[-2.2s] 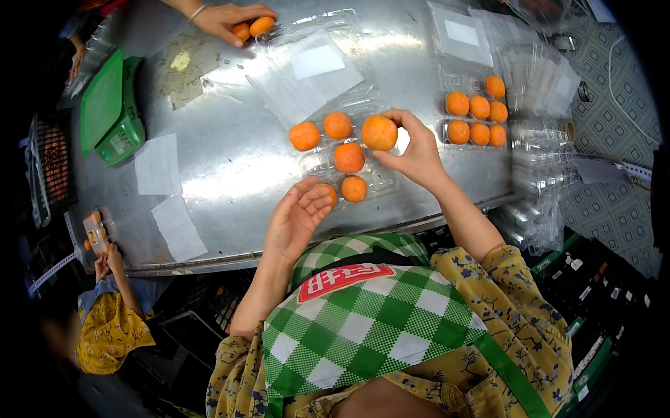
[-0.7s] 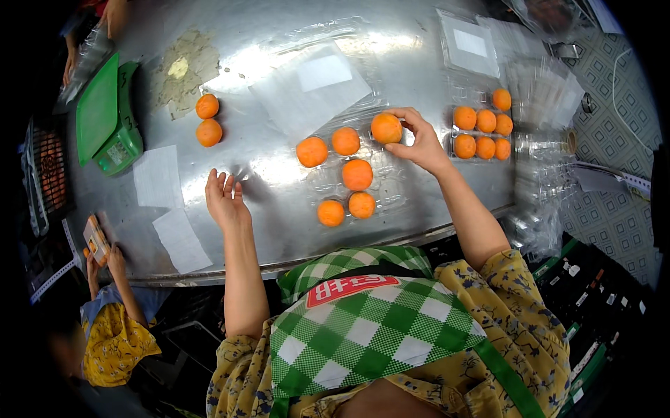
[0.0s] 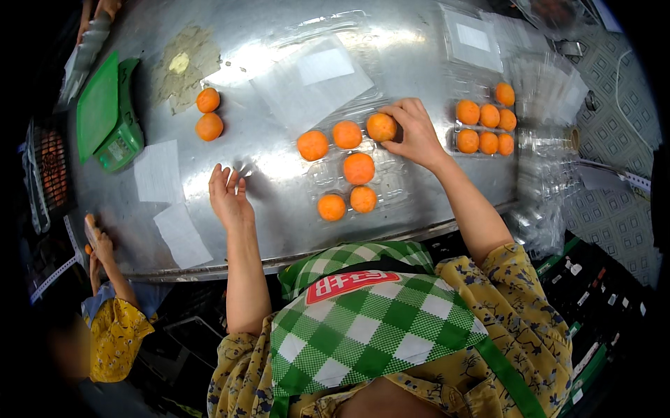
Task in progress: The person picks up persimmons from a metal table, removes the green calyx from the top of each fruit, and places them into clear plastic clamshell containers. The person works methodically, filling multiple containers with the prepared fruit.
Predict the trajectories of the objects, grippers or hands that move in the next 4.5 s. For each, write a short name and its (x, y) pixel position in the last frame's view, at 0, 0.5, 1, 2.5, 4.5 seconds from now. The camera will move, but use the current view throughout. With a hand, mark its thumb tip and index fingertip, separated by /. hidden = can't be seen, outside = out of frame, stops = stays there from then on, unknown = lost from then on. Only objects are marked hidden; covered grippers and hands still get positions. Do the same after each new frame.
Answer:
small orange persimmon: (363, 199) (363, 199) (363, 198) (351, 219) (355, 209)
left hand: (218, 170)/(218, 164) (217, 139)/(200, 138) (285, 191)/(260, 174) (321, 207)/(358, 195) (324, 185)/(371, 188)
right hand: (389, 140)/(385, 112) (390, 141)/(383, 112) (379, 206)/(379, 181) (375, 245)/(363, 194) (366, 235)/(361, 186)

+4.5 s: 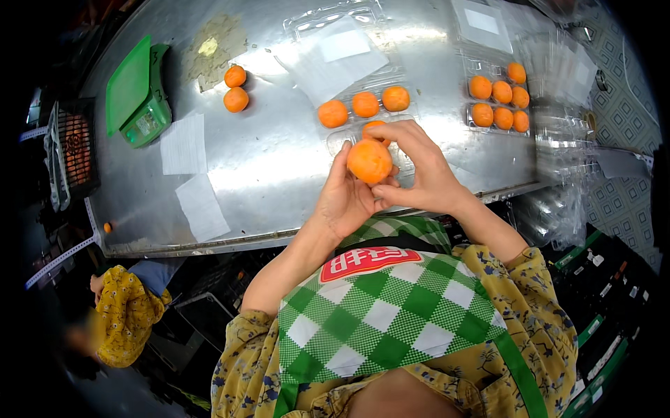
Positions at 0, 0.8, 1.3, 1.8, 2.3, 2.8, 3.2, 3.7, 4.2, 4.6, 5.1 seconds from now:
small orange persimmon: (370, 161) (442, 138) (488, 93) (476, 65) (483, 64) (476, 63) stops
large orange persimmon: (236, 99) (236, 99) (236, 99) (236, 99) (236, 99) (238, 102) (319, 117) (349, 136) (354, 134) (353, 109) (346, 108)
left hand: (341, 143)/(386, 147) (336, 157)/(372, 174) (326, 158)/(355, 167) (287, 151)/(308, 150) (236, 130)/(221, 126) (256, 107)/(226, 98) (338, 140)/(313, 98) (350, 155)/(348, 107) (355, 158)/(351, 105) (367, 140)/(336, 94) (359, 131)/(335, 87)
right hand: (380, 186)/(374, 134) (462, 134)/(438, 129) (501, 97)/(484, 90) (473, 71)/(485, 60) (483, 69)/(495, 54) (462, 83)/(469, 61) (377, 126)/(354, 117) (368, 148)/(342, 119) (371, 149)/(346, 116) (373, 118)/(350, 102) (378, 117)/(354, 95)

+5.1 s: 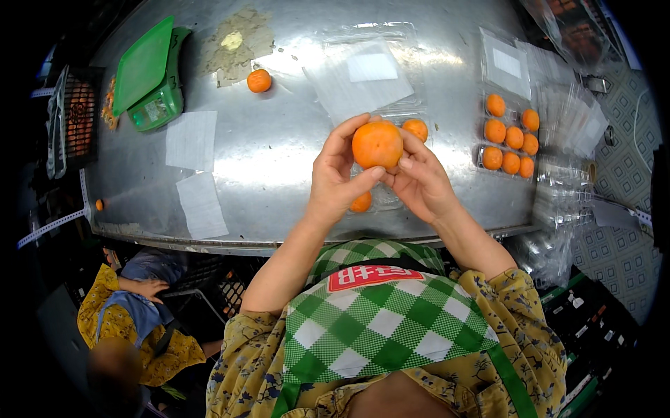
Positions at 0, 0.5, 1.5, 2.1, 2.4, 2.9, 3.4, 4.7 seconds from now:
large orange persimmon: (377, 145) (372, 146) (334, 134) (310, 143) (269, 165) (264, 172) (311, 184) (353, 206)
deep orange persimmon: (259, 80) (259, 80) (259, 80) (259, 80) (259, 80) (265, 87) (328, 141) (388, 157)
left hand: (384, 168)/(366, 117) (379, 169)/(356, 121) (336, 150)/(321, 105) (318, 156)/(299, 117) (279, 176)/(264, 147) (263, 172)/(270, 151) (332, 167)/(311, 125) (369, 188)/(355, 144)
right hand: (404, 157)/(382, 128) (394, 161)/(385, 128) (359, 158)/(353, 111) (348, 158)/(338, 114) (287, 103)/(278, 73) (268, 99)/(268, 77) (334, 129)/(334, 140) (409, 132)/(376, 154)

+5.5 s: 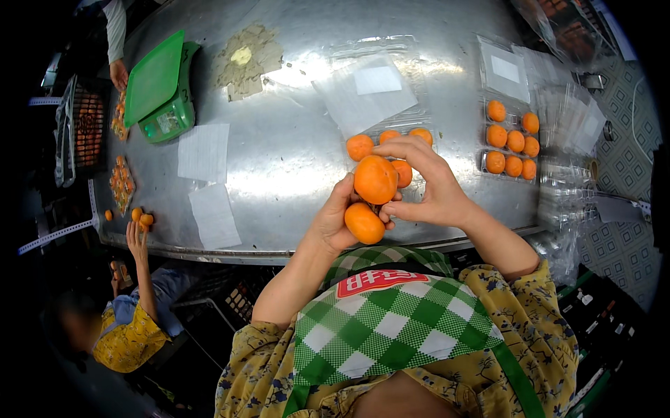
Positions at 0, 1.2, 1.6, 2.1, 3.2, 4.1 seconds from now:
large orange persimmon: (364, 224) (357, 234) (353, 234) (361, 231) (407, 182) (407, 189)
deep orange persimmon: (376, 180) (532, 149) (537, 125) (521, 117) stops
left hand: (336, 169)/(386, 173) (355, 190)/(376, 194) (345, 194)/(365, 198) (351, 197)/(371, 200) (400, 196)/(407, 162) (412, 206)/(393, 150)
right hand: (386, 211)/(380, 152) (533, 154)/(511, 141) (524, 134)/(531, 116) (514, 129)/(514, 108) (437, 206)/(427, 153) (413, 205)/(412, 163)

